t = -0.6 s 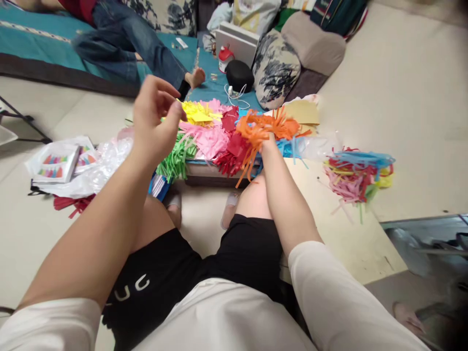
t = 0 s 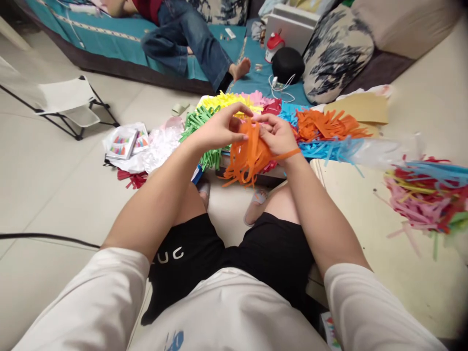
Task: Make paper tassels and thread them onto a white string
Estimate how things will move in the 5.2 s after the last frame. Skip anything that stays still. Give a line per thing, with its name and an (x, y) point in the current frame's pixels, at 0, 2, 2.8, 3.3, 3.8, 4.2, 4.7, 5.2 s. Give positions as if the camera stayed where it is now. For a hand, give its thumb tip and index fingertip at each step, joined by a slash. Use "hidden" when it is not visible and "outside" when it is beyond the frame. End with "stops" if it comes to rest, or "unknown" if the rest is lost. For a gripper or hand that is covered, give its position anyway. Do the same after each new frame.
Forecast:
orange fringed paper sheet: (250, 146) (231, 160) (241, 151) (244, 126) (204, 142) (188, 176) (194, 180) (197, 181)
right hand: (250, 122)/(250, 122) (241, 133)/(245, 147) (236, 139)/(242, 129) (252, 110)/(254, 123) (214, 138)/(217, 139) (191, 177)/(196, 165) (195, 176)/(197, 162) (201, 182)/(197, 166)

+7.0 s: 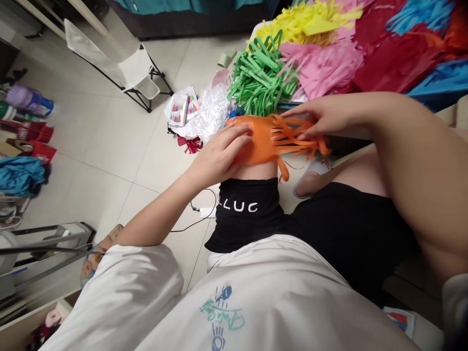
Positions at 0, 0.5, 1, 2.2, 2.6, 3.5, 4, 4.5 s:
orange fringed paper sheet: (256, 140) (246, 141) (248, 150) (244, 149) (253, 149) stops
left hand: (250, 156)/(255, 144) (238, 164)/(253, 145) (232, 164)/(232, 166) (231, 139)/(217, 149) (238, 160)/(246, 154) (238, 164)/(252, 155) (237, 163)/(251, 157) (237, 168)/(252, 155)

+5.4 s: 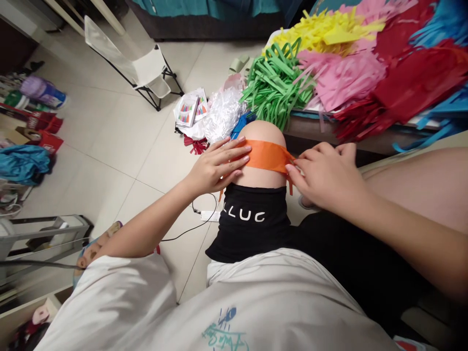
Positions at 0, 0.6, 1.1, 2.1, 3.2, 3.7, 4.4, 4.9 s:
orange fringed paper sheet: (265, 155) (259, 154) (258, 154) (257, 155) (255, 152) (262, 155) stops
left hand: (238, 174)/(252, 161) (242, 166)/(256, 159) (241, 159)/(244, 160) (237, 162)/(237, 152) (220, 145)/(215, 152) (247, 165)/(255, 162) (237, 165)/(242, 164) (241, 169)/(240, 165)
right hand: (293, 164)/(296, 166) (269, 172)/(265, 160) (267, 171)/(266, 160) (277, 165)/(280, 170) (275, 166)/(278, 169) (275, 170)/(274, 170) (279, 172)/(278, 172) (278, 174)/(277, 174)

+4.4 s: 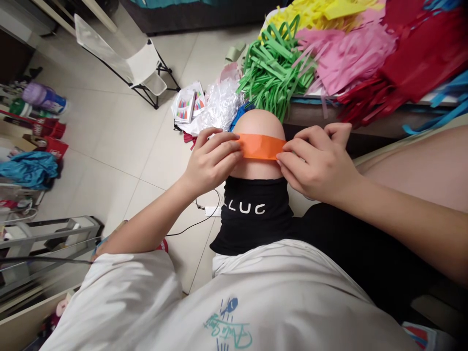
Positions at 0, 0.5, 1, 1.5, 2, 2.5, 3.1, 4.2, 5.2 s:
left hand: (236, 158)/(241, 157) (241, 161)/(239, 158) (241, 153)/(238, 153) (241, 155)/(240, 156) (242, 159)/(241, 160) (242, 151)/(234, 156) (244, 144)/(230, 156) (244, 161)/(240, 159) (241, 152)/(239, 156)
right hand: (279, 163)/(279, 162) (279, 164)/(278, 165) (272, 164)/(264, 159) (275, 165)/(273, 164) (272, 169)/(267, 173) (272, 154)/(275, 160) (268, 154)/(279, 160) (265, 164)/(264, 159) (265, 155)/(263, 161)

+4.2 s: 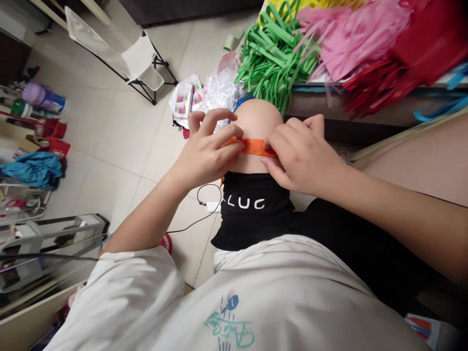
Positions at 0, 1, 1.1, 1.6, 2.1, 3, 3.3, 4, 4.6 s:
left hand: (243, 155)/(238, 153) (239, 146)/(237, 150) (239, 144)/(235, 149) (242, 141)/(229, 145) (242, 142)/(229, 142) (243, 141)/(242, 148) (242, 141)/(244, 148) (242, 138)/(241, 144) (238, 140)/(232, 141)
right hand: (264, 157)/(263, 152) (263, 147)/(262, 155) (264, 149)/(264, 154) (269, 138)/(273, 143) (268, 135)/(275, 143) (264, 146)/(261, 144) (258, 142)/(254, 141) (260, 134)/(259, 144) (272, 144)/(268, 141)

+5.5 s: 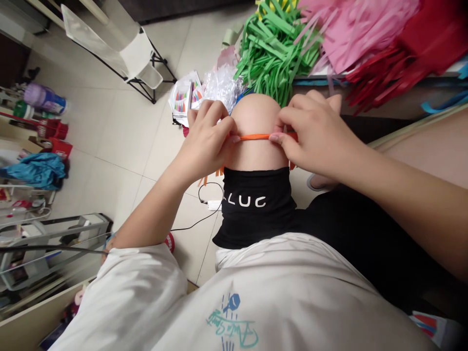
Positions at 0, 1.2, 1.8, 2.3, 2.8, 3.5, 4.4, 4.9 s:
orange fringed paper sheet: (255, 137) (258, 137) (297, 107) (365, 22) (381, 44) (401, 40) (406, 48) (392, 51)
left hand: (235, 139)/(236, 136) (243, 135)/(244, 139) (272, 110)/(273, 120) (340, 36)/(336, 48) (358, 58)/(358, 45) outside outside outside
right hand: (269, 132)/(278, 139) (262, 142)/(279, 144) (308, 101)/(314, 97) (366, 24)/(385, 29) (386, 45)/(389, 61) outside outside outside

